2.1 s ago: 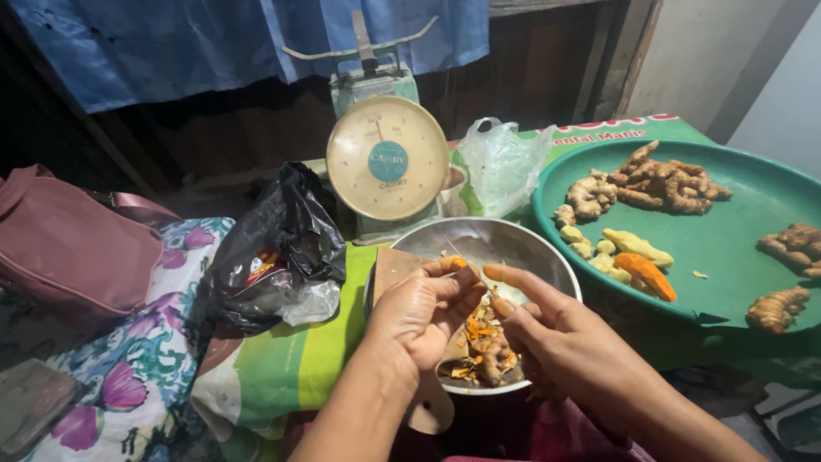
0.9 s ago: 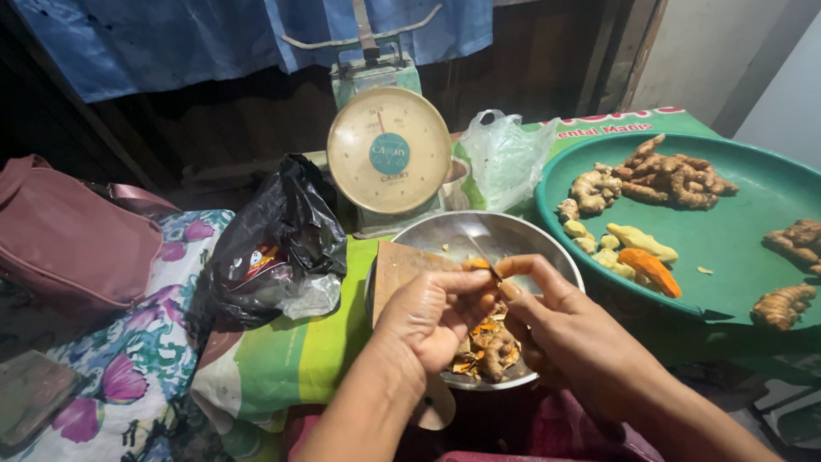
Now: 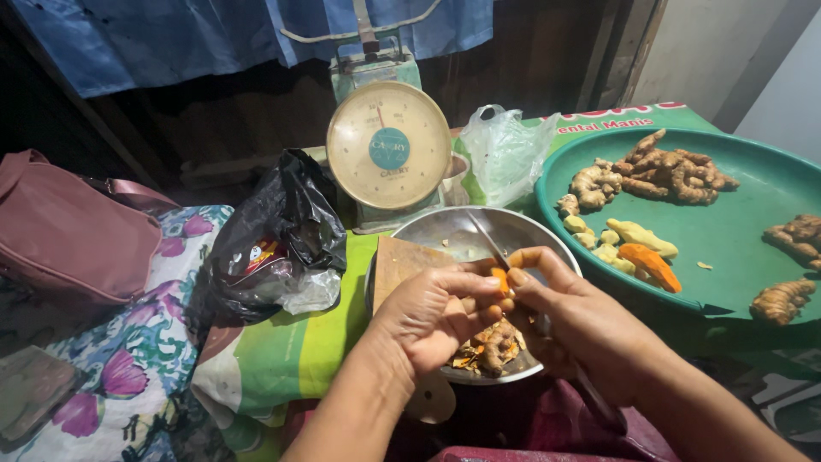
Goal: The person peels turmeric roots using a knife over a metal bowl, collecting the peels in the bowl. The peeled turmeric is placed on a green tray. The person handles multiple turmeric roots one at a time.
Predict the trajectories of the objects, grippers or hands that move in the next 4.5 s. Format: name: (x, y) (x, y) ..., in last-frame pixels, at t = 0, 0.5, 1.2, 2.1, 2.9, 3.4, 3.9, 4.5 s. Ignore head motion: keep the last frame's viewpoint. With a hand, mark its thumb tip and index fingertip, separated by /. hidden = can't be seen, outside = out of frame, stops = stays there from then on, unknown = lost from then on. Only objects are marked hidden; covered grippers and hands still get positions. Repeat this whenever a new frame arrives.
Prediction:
kitchen knife: (526, 295) (532, 297) (505, 279) (510, 283) (527, 292) (531, 304) (499, 281) (501, 277)
small peeled orange turmeric piece: (499, 281) (483, 270) (478, 259) (480, 260) (500, 282) (466, 261) (475, 261) (480, 262)
left hand: (491, 286)/(502, 269) (475, 273)/(470, 260) (481, 270)/(480, 258) (480, 271)/(486, 261) (491, 286)/(502, 275) (466, 275)/(467, 262) (472, 276)/(471, 262) (479, 275)/(483, 267)
right hand: (517, 271)/(509, 278) (524, 276)/(502, 274) (498, 281)/(492, 279) (504, 279)/(490, 276) (516, 270)/(505, 276) (515, 279)/(499, 267) (497, 289)/(495, 282) (502, 284)/(494, 272)

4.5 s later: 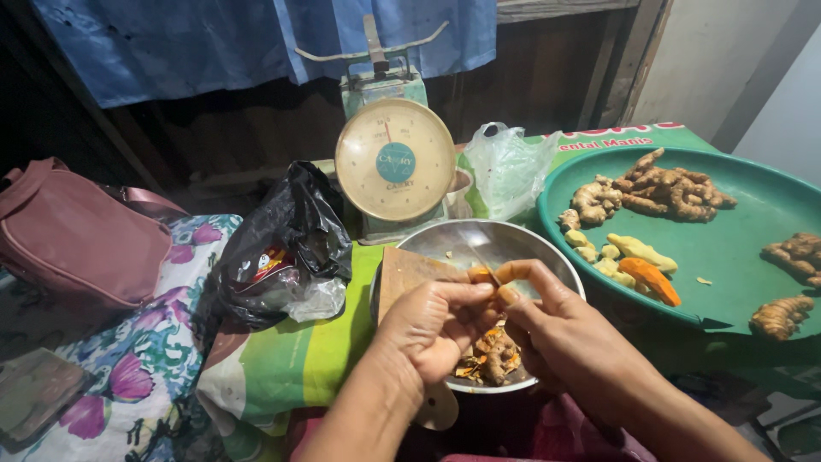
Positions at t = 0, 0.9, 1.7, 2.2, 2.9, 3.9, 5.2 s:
kitchen knife: (502, 290) (531, 311) (491, 301) (492, 298) (522, 308) (522, 301) (571, 318)
small peeled orange turmeric piece: (481, 275) (486, 289) (463, 277) (468, 274) (497, 298) (493, 283) (446, 288)
left hand: (480, 288)/(484, 280) (478, 291)/(486, 274) (464, 290)/(470, 276) (463, 288)/(469, 275) (489, 297)/(490, 285) (485, 302)/(488, 282) (444, 300)/(444, 283)
right hand: (503, 297)/(494, 285) (524, 285)/(504, 280) (495, 313)/(487, 294) (498, 314)/(480, 282) (508, 286)/(503, 292) (509, 288)/(493, 289) (548, 285)/(531, 309)

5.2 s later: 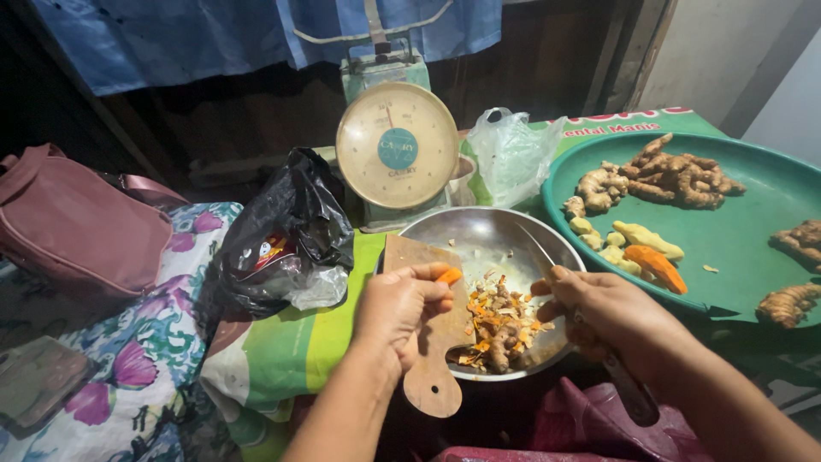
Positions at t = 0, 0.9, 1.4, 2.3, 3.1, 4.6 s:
kitchen knife: (575, 305) (571, 314) (562, 276) (567, 272) (583, 300) (555, 274)
small peeled orange turmeric piece: (448, 276) hidden hidden hidden (435, 274) (505, 271)
knobby brown turmeric root: (504, 343) hidden hidden (465, 308) (424, 283) (502, 346)
left hand: (446, 288)/(446, 271) (530, 338)/(520, 318) (526, 347)/(513, 321) (473, 301)/(483, 287) (423, 265)/(431, 272) (493, 262)/(493, 256)
right hand: (551, 272)/(534, 297) (534, 309)/(536, 328) (538, 291)/(553, 321) (548, 278)/(549, 296) (549, 283)/(547, 313) (524, 261)/(525, 279)

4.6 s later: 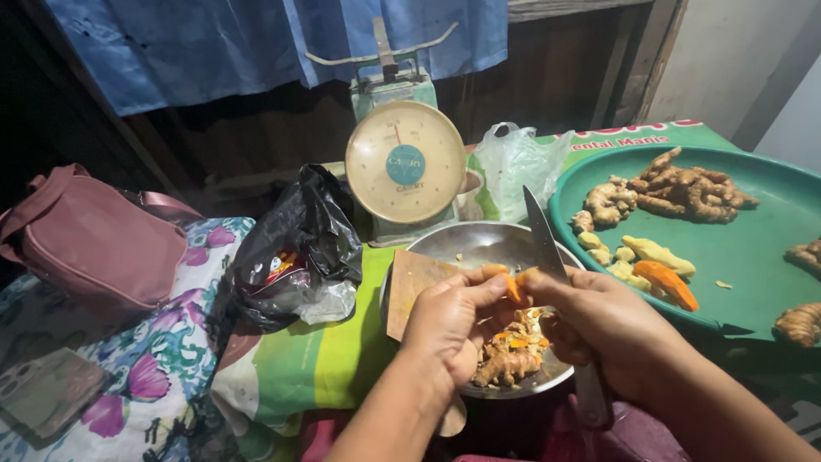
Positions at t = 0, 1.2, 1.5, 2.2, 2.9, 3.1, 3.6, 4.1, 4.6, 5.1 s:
kitchen knife: (562, 293) (526, 297) (529, 304) (554, 288) (671, 245) (687, 244) (625, 276) (637, 297) (571, 333) (525, 314)
small peeled orange turmeric piece: (512, 289) (501, 279) (503, 276) (486, 301) (643, 264) (647, 277) (644, 279) (641, 282) stops
knobby brown turmeric root: (508, 364) (508, 364) (508, 364) (508, 364) (521, 355) (521, 357) (500, 308) (445, 275) (455, 283) (471, 276)
left hand: (500, 280)/(500, 273) (488, 283)/(490, 270) (491, 283)/(496, 269) (485, 298)/(476, 284) (527, 359)/(505, 346) (525, 363)/(504, 355) (498, 307)/(506, 301) (436, 266)/(449, 259) (460, 283)/(461, 274) (464, 278)/(467, 265)
right hand: (530, 279)/(532, 297) (536, 313)/(514, 287) (540, 315)/(517, 288) (525, 276)/(523, 305) (658, 281)/(651, 266) (678, 268)/(671, 258) (618, 256)/(594, 260) (637, 266)/(607, 269) (562, 288)/(534, 323) (526, 316)/(515, 284)

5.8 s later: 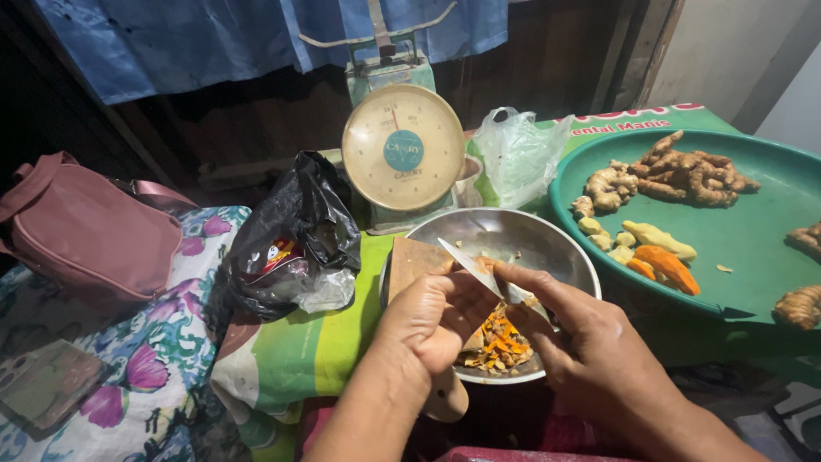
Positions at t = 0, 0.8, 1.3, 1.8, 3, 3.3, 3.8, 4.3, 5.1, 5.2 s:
kitchen knife: (508, 298) (517, 290) (513, 291) (521, 288) (532, 292) (526, 291) (515, 288) (502, 283) (556, 271) (551, 278)
knobby brown turmeric root: (478, 268) (486, 274) (482, 273) (494, 281) (489, 290) (492, 297) (489, 301) (478, 295) (465, 268) (477, 259)
left hand: (470, 281)/(471, 263) (485, 279)/(480, 265) (482, 272)/(482, 259) (491, 283)/(493, 264) (481, 284)/(495, 258) (488, 293)/(502, 269) (480, 298)/(492, 284) (470, 289)/(479, 279) (460, 276)/(463, 260) (463, 272)/(459, 258)
right hand: (513, 317)/(495, 263) (514, 299)/(509, 279) (522, 304)/(507, 285) (525, 297)/(515, 286) (540, 302)/(519, 277) (528, 297)/(524, 288) (519, 296)/(506, 288) (504, 286)/(489, 275) (552, 243)/(532, 259) (541, 242)/(528, 265)

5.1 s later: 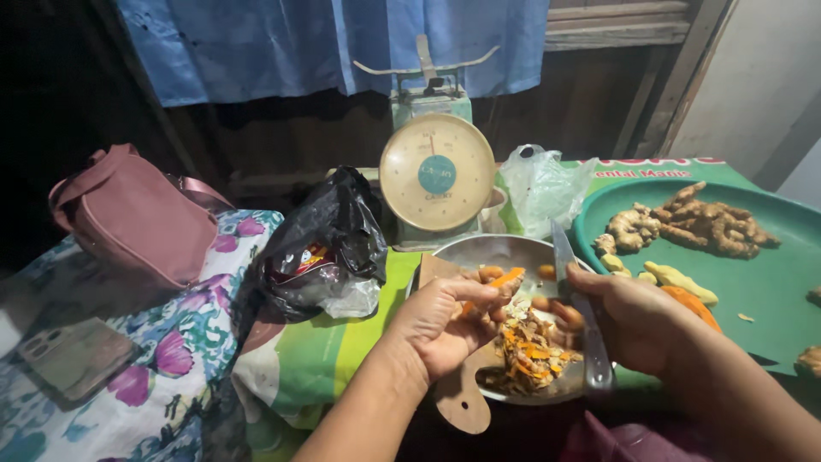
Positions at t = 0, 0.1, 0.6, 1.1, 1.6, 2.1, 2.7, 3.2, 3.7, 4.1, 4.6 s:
kitchen knife: (579, 302) (574, 307) (559, 274) (532, 303) (524, 295) (523, 290) (544, 304) (572, 319) (522, 280) (513, 289) (514, 288)
knobby brown turmeric root: (499, 286) (509, 279) (507, 276) (488, 268) (473, 259) (457, 255) (465, 256) (489, 253) (483, 250) (485, 246) (487, 253)
left hand: (489, 295)/(492, 281) (491, 292)/(487, 279) (494, 270)/(503, 265) (485, 270)/(482, 257) (478, 277)/(465, 251) (491, 266)/(443, 238) (495, 266)/(450, 240) (479, 263)/(482, 236) (482, 268)/(477, 231) (474, 278)/(476, 227) (484, 273)/(481, 235)
right hand: (576, 274)/(556, 288) (566, 272)/(552, 293) (538, 260)/(531, 287) (528, 298)/(504, 269) (519, 301)/(517, 269) (519, 301)/(514, 266) (542, 279)/(523, 280) (580, 284)/(545, 297) (548, 294)/(529, 263) (526, 313)/(509, 273) (525, 295)/(504, 273)

